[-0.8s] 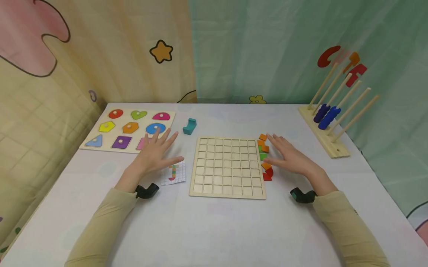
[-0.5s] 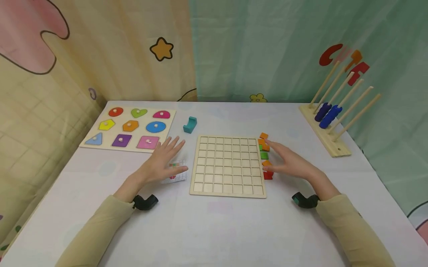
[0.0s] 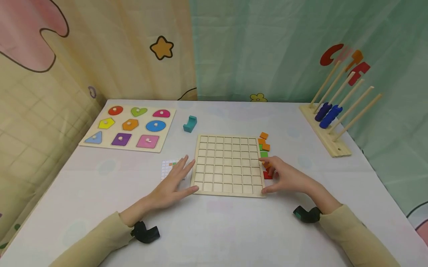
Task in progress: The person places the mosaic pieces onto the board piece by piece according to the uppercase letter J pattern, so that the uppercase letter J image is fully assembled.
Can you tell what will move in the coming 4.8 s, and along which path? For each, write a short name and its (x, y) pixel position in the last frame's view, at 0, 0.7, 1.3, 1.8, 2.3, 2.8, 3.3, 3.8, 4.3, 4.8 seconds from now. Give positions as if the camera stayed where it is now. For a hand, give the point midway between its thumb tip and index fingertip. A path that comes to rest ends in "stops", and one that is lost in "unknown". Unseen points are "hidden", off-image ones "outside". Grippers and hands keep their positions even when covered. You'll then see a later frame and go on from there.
orange square tile: (266, 148) (266, 148) (266, 148) (266, 148) (266, 148) (266, 148) (266, 146) (266, 147) (255, 139) (223, 140)
left hand: (194, 175) (197, 184) (198, 186) (199, 190) stops
right hand: (259, 176) (259, 184) (259, 181) (262, 170) (270, 139) (269, 144) (267, 146) (267, 146) (256, 138) (224, 140)

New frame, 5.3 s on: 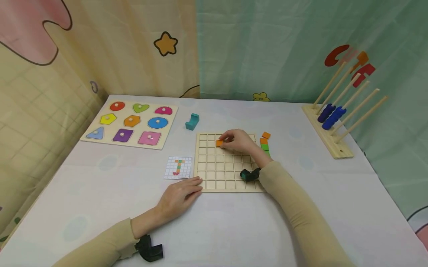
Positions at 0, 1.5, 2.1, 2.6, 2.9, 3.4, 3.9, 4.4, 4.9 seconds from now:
green square tile: (264, 147) (264, 147) (264, 147) (264, 147) (265, 147) (265, 147) (265, 147) (264, 144) (247, 138)
right hand: (218, 143) (268, 139) (267, 144) (267, 145) (267, 146) (266, 146) (266, 147) (265, 143) (248, 138)

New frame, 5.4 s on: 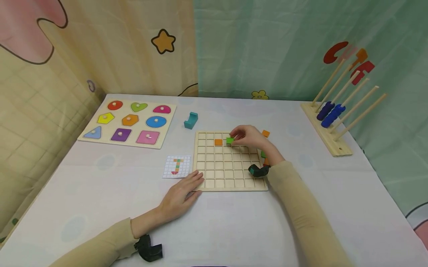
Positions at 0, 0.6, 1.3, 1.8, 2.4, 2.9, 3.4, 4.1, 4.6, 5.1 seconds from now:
orange square tile: (265, 133) (265, 133) (265, 133) (265, 133) (265, 133) (265, 134) (266, 133) (263, 128) (241, 133) (235, 141)
right hand: (230, 140) (227, 141) (262, 121) (267, 129) (268, 131) (268, 131) (268, 132) (263, 126) (243, 131) (236, 139)

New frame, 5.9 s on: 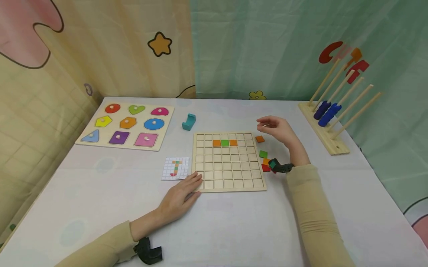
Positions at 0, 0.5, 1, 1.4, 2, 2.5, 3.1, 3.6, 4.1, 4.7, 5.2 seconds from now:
orange square tile: (260, 139) (260, 139) (260, 139) (259, 138) (259, 139) (259, 139) (261, 139) (253, 134) (233, 142) (226, 151) (225, 151)
right hand: (257, 124) (261, 132) (261, 134) (261, 136) (261, 136) (260, 137) (261, 139) (254, 132) (235, 141) (225, 149) (240, 140)

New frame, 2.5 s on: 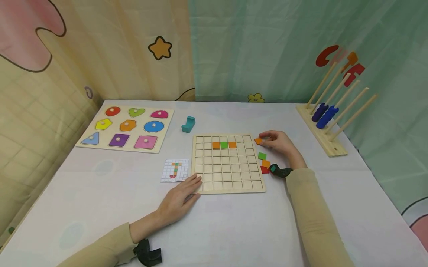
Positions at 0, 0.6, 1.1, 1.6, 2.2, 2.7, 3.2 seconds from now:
orange square tile: (258, 141) (260, 141) (252, 136) (232, 144) (225, 153) stops
right hand: (259, 139) (260, 141) (253, 134) (234, 143) (224, 150) (239, 142) (257, 143)

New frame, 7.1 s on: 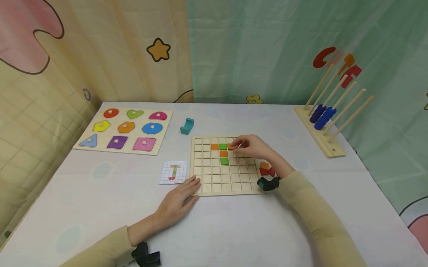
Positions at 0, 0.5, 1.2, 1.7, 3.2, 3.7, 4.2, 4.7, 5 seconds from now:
orange square tile: (264, 165) (264, 165) (264, 165) (264, 165) (264, 165) (265, 164) (265, 163) (262, 159) (241, 159)
right hand: (231, 149) (253, 147) (260, 155) (261, 159) (262, 165) (261, 162) (263, 163) (259, 160) (239, 159)

